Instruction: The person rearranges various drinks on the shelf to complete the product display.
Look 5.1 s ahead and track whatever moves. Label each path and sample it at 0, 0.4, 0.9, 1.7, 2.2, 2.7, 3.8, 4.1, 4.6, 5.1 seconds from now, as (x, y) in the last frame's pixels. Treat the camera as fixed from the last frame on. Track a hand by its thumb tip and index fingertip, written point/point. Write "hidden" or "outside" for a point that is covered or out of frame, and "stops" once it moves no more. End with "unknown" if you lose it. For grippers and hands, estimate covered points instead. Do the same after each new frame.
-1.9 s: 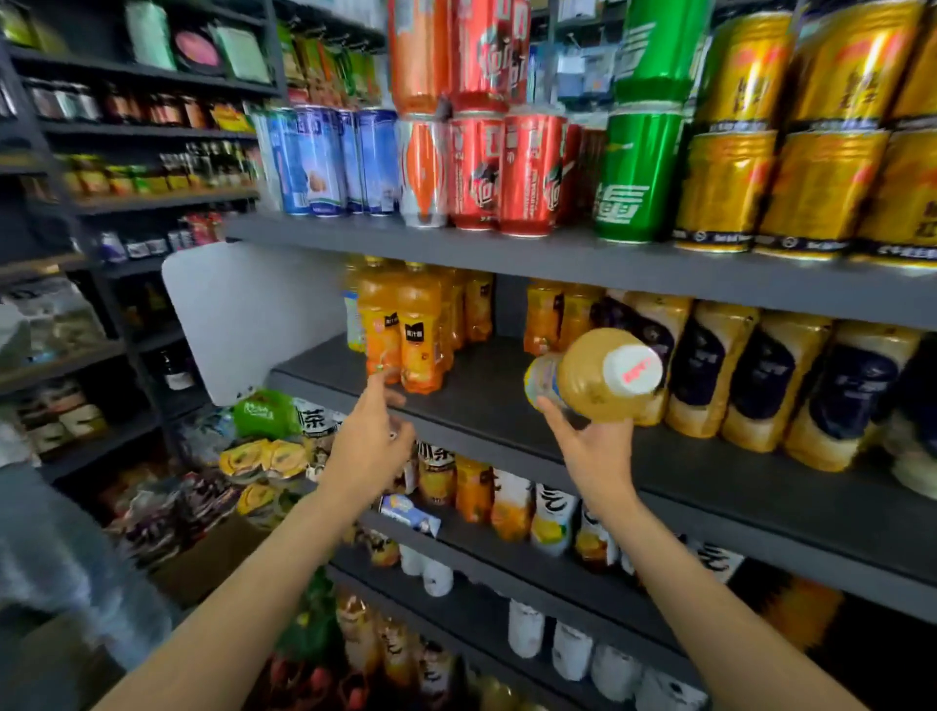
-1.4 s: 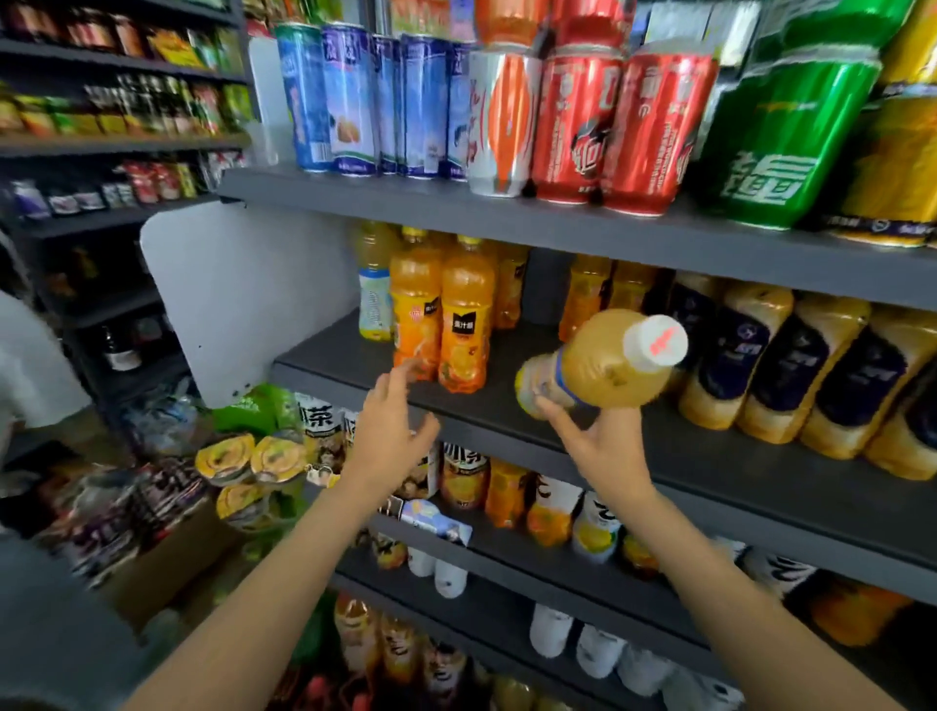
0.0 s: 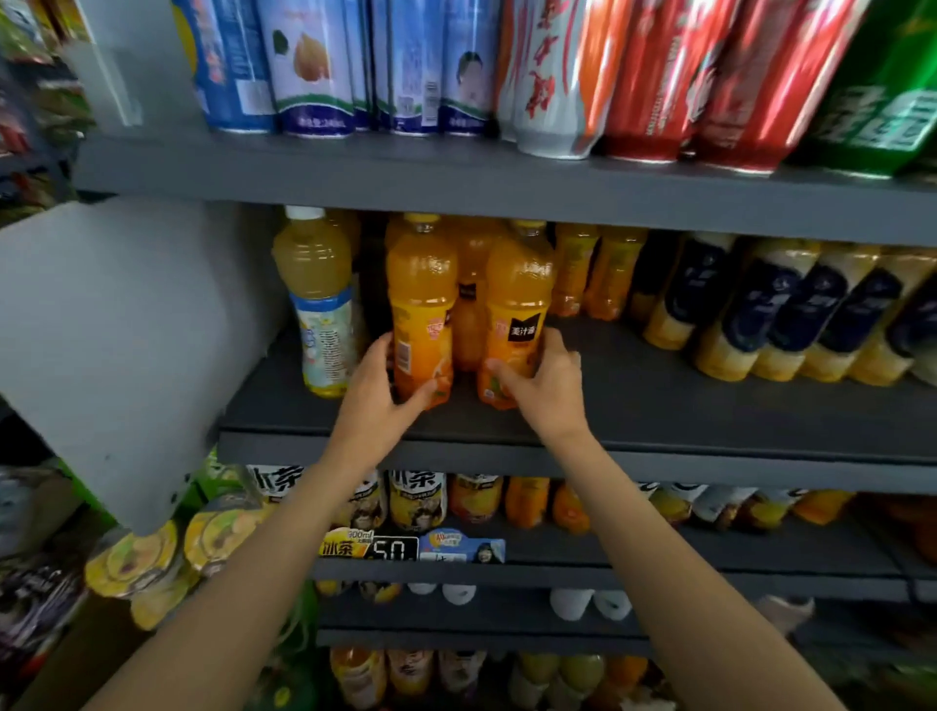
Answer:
yellow drink bottle with blue label: (321, 303) (321, 303) (321, 303) (321, 303) (321, 303) (321, 303) (318, 297) (334, 281) (324, 280) (332, 282)
yellow drink bottle with blue label: (350, 271) (350, 271) (350, 271) (350, 271) (350, 271) (350, 271) (350, 271) (416, 285) (383, 274) (380, 273)
orange juice bottle with black logo: (422, 309) (417, 311) (422, 306) (541, 294) (569, 284) (580, 286) stops
orange juice bottle with black logo: (515, 312) (546, 281) (530, 269) (530, 269) (530, 269) (530, 269) hidden hidden hidden hidden
orange juice bottle with black logo: (471, 293) (471, 293) (471, 293) (620, 294) (630, 288) stops
orange juice bottle with black logo: hidden hidden hidden (412, 291) (412, 291) (418, 290) (484, 280) stops
orange juice bottle with black logo: hidden hidden hidden (462, 275) (462, 275) (480, 280) (533, 288) stops
left hand: (439, 377)/(402, 325) (429, 376)/(401, 332) (434, 374)/(402, 324) (550, 330)/(515, 288) (475, 330)/(463, 293) (429, 338)/(385, 293) (294, 355)/(289, 328) (354, 357)/(355, 318) (348, 352)/(352, 314) (339, 346)/(310, 313)
right hand: (492, 359)/(528, 338) (525, 300)/(560, 282) (495, 312)/(495, 300) (596, 325)/(636, 299) (545, 323)/(559, 294) (465, 313)/(500, 284) (318, 383)/(337, 323) (390, 346)/(432, 308) (367, 325)/(404, 299) (395, 336)/(412, 304)

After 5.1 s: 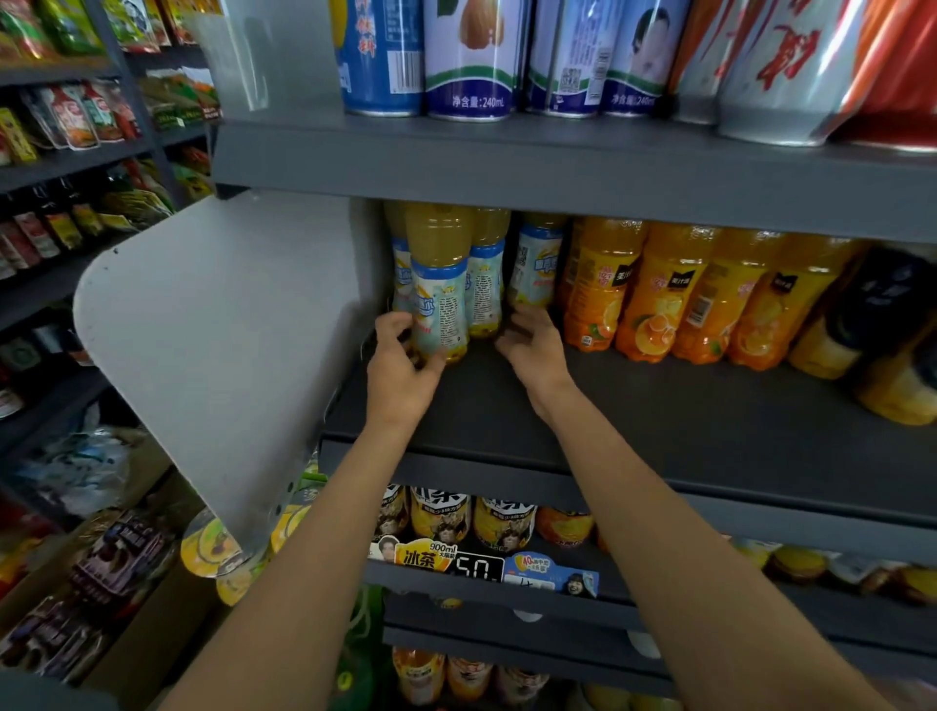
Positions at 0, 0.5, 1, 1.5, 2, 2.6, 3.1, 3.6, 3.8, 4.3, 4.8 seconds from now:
yellow drink bottle with blue label: (439, 281) (547, 288) (536, 281) (539, 289) (539, 289) (539, 289) hidden hidden hidden hidden hidden
left hand: (443, 353)/(414, 315) (499, 352)/(509, 303) (486, 357)/(488, 301) (514, 373)/(526, 331) (701, 472)/(719, 427) outside/(926, 634) outside outside outside outside outside
right hand: (499, 343)/(517, 307) (530, 343)/(566, 305) (533, 321)/(563, 293) (653, 376)/(677, 327) outside outside outside outside outside outside outside

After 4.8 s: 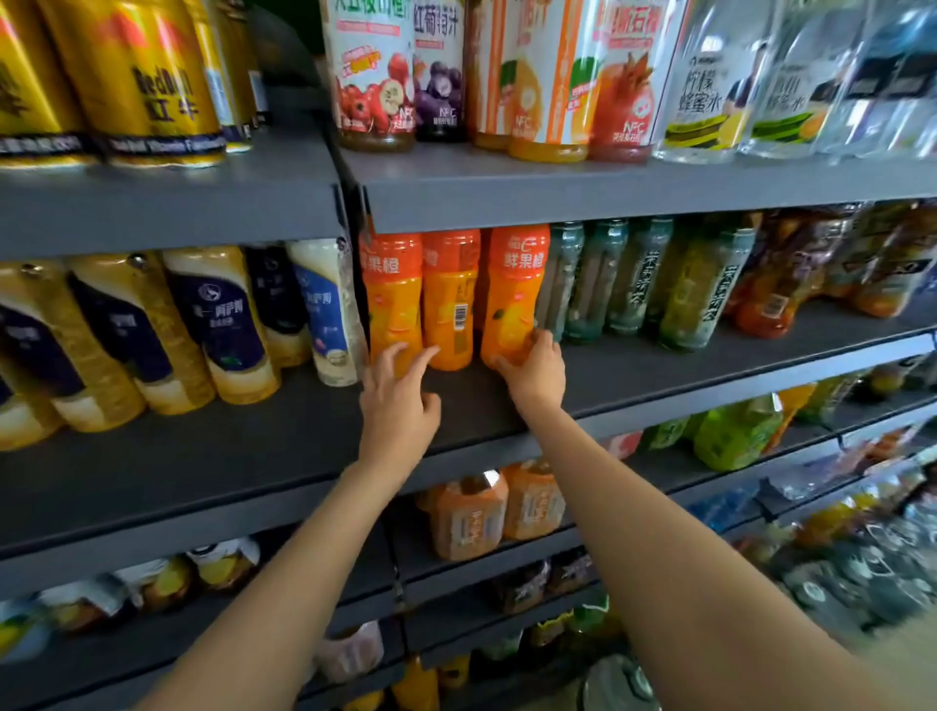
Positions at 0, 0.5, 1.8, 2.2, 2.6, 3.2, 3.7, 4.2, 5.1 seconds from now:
clear bottle with yellow striped neck wrap: (710, 81) (710, 81) (710, 81) (729, 20) (738, 30) (727, 21) stops
left hand: (426, 390)/(431, 343) (426, 403)/(412, 352) (703, 255)/(709, 211) (666, 146)/(661, 77) (684, 141)/(672, 77) (682, 142)/(670, 85) (670, 148)/(663, 91) (850, 130)/(859, 84) outside
right hand: (490, 348)/(529, 330) (510, 345)/(516, 339) (825, 186)/(837, 151) (700, 92)/(729, 38) (703, 100)/(752, 53) (686, 99)/(725, 62) (709, 103)/(744, 55) (849, 103)/(846, 79) outside

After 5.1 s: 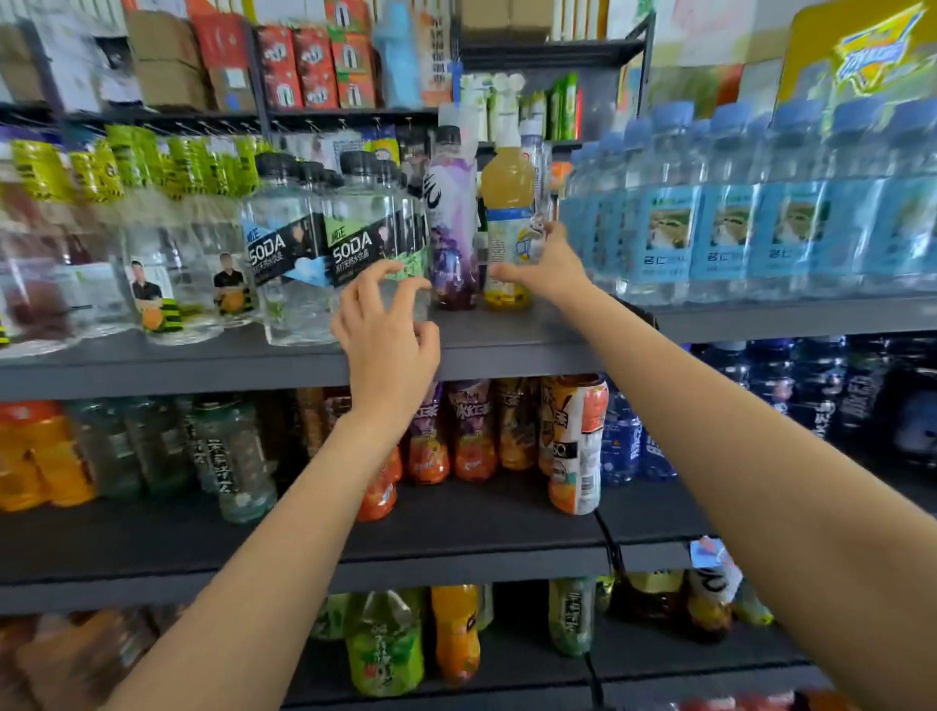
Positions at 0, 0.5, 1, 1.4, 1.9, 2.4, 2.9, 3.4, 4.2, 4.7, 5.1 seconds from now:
yellow drink bottle with blue label: (508, 220) (505, 223) outside outside outside outside outside outside stops
left hand: (413, 324)/(424, 292) (401, 327)/(415, 298) outside outside outside outside outside outside outside outside (7, 306)/(32, 282)
right hand: (488, 263)/(539, 221) (476, 271)/(512, 238) outside outside outside outside outside outside outside outside/(24, 341) (121, 319)/(142, 295)

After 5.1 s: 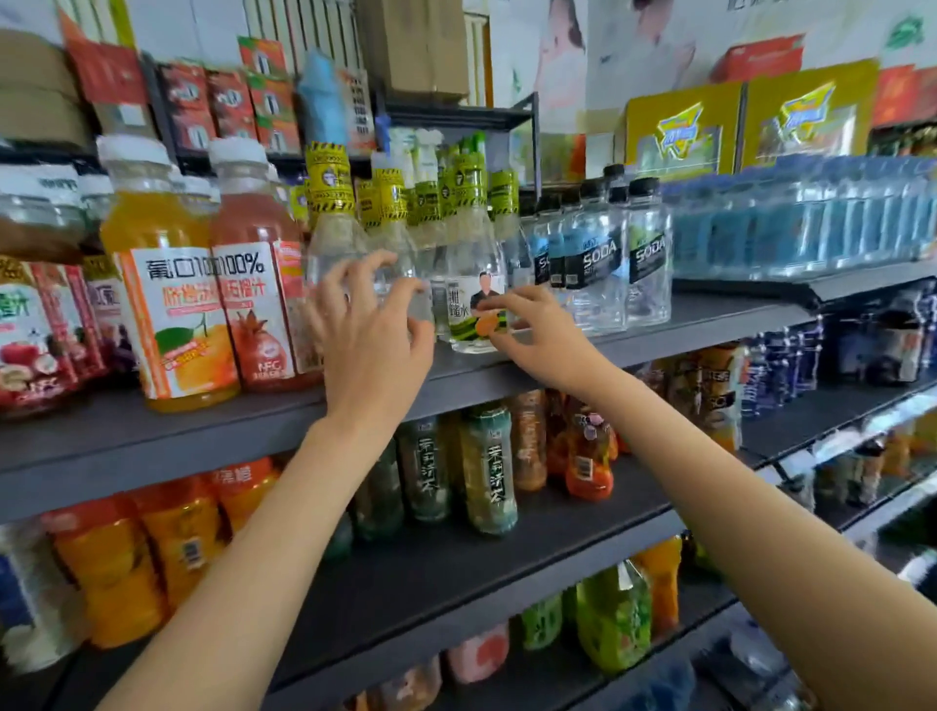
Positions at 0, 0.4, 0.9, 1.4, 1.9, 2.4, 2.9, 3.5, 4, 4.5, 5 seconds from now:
purple and white drink bottle with black cap: hidden (652, 219) (652, 219) (641, 235) (832, 230) outside outside outside outside outside outside
left hand: (406, 319)/(416, 294) (615, 293)/(604, 231) (657, 294)/(659, 242) (651, 295)/(656, 243) (665, 379)/(649, 323) outside outside outside outside outside outside
right hand: (485, 324)/(475, 304) (701, 271)/(700, 241) (629, 262)/(641, 236) (612, 286)/(610, 268) (767, 298)/(739, 262) outside/(430, 699) outside outside outside outside outside

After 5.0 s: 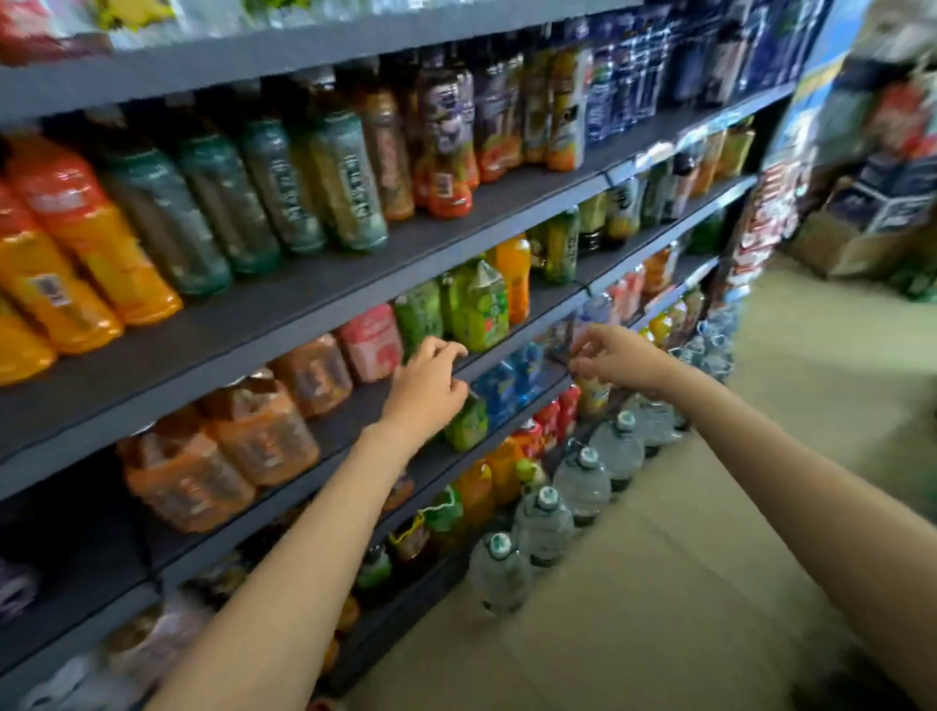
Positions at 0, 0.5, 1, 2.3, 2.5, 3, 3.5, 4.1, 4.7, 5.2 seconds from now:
orange juice bottle with black logo: (511, 279) (514, 268) (499, 291) outside outside outside outside outside hidden hidden
left hand: (460, 378)/(464, 350) (567, 280)/(546, 267) (529, 254)/(485, 255) outside outside unknown
right hand: (568, 365)/(573, 354) (644, 269)/(646, 265) (603, 270)/(594, 262) outside outside outside outside outside outside unknown

